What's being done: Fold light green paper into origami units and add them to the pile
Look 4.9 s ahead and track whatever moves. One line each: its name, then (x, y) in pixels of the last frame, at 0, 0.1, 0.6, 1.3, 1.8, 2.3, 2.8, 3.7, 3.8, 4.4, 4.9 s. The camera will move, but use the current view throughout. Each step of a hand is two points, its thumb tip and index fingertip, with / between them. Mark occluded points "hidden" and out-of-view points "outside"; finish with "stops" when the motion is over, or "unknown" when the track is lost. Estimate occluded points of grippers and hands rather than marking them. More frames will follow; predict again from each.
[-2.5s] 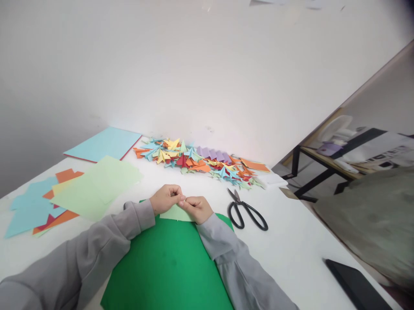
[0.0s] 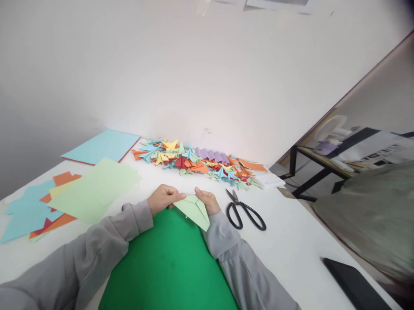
folded light green origami paper: (195, 211) (197, 207) (186, 217) (179, 201) (180, 200) (176, 202) (179, 203) (179, 207) (178, 208) (180, 209) (182, 213)
left hand: (187, 195)/(174, 204) (184, 191)/(173, 203) (189, 205)/(183, 207) (185, 194)/(180, 198) (185, 192)/(181, 197) (182, 190)/(183, 185) (183, 195)/(183, 189) (184, 197)/(185, 193) (185, 197)/(185, 193) (185, 200)/(185, 196) (185, 202)/(186, 197)
right hand: (196, 187)/(195, 200) (199, 186)/(196, 197) (187, 193)/(192, 210) (182, 197)/(185, 202) (186, 192)/(194, 206) (185, 194)/(186, 200) (183, 195)/(187, 198) (184, 197)/(184, 203) stops

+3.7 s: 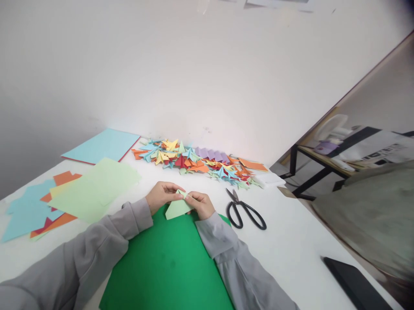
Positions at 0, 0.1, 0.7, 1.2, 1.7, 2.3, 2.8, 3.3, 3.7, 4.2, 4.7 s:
left hand: (184, 196)/(185, 192) (185, 196)/(185, 192) (185, 199)/(185, 196) (185, 202)/(186, 197) (184, 196)/(184, 193) (184, 202)/(185, 197) (184, 198)/(183, 196) (185, 197)/(183, 196) (184, 196)/(183, 195) (182, 188)/(184, 194) (184, 194)/(184, 193)

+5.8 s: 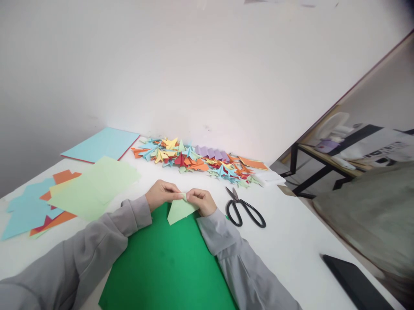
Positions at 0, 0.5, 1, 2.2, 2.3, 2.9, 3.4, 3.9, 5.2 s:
left hand: (185, 198)/(183, 196) (183, 192)/(183, 191) (183, 190)/(180, 192) (185, 190)/(178, 197) (184, 189)/(179, 197) (180, 180)/(179, 192) (185, 192)/(177, 197) (186, 194)/(179, 197) (185, 194)/(175, 198)

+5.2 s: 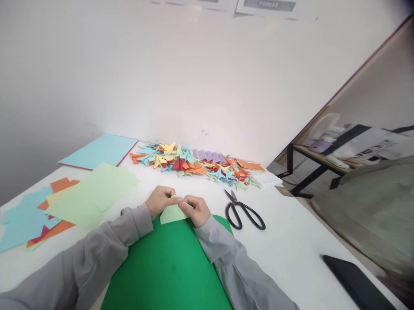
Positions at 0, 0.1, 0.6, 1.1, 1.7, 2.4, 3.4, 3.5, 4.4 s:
folded light green origami paper: (173, 213) (174, 213) (172, 209) (172, 213) (171, 216) (184, 186) (188, 189) stops
left hand: (184, 199)/(174, 203) (184, 197)/(174, 202) (176, 183)/(176, 197) (183, 197)/(180, 200) (184, 197)/(179, 202) (177, 187)/(173, 187) (182, 192)/(180, 198) (182, 192)/(180, 198) (182, 199)/(182, 198)
right hand: (179, 202)/(185, 210) (179, 202)/(185, 209) (178, 202)/(184, 209) (177, 203)/(182, 210) (176, 205)/(182, 212) (186, 194)/(187, 194) (184, 197)/(186, 202) (184, 197)/(185, 203) (184, 200)/(185, 193)

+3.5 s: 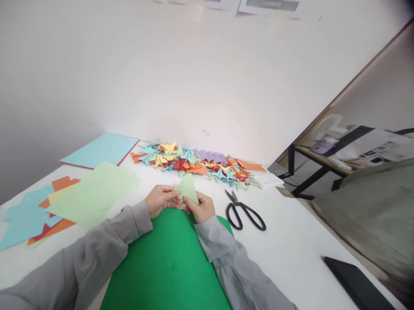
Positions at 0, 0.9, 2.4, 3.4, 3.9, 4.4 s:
left hand: (182, 192)/(180, 197) (182, 198)/(182, 198) (183, 194)/(178, 197) (184, 194)/(181, 204) (186, 198)/(183, 206) (185, 199)/(183, 207)
right hand: (184, 196)/(185, 202) (184, 200)/(185, 193) (187, 194)/(187, 191) (186, 194)/(187, 196) stops

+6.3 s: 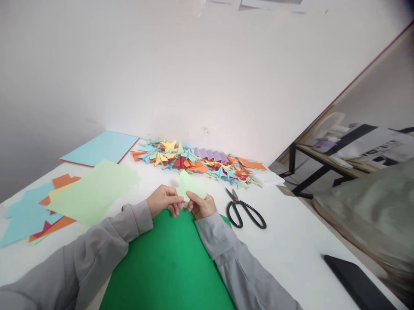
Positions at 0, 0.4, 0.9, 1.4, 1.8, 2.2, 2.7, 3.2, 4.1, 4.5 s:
right hand: (188, 191)/(191, 200) (185, 194)/(189, 211) (185, 191)/(189, 212) (182, 195)/(188, 212) (180, 196)/(185, 210) (182, 194)/(190, 213) (185, 192)/(189, 214) (186, 190)/(189, 209) (183, 194)/(187, 213) (187, 190)/(189, 211)

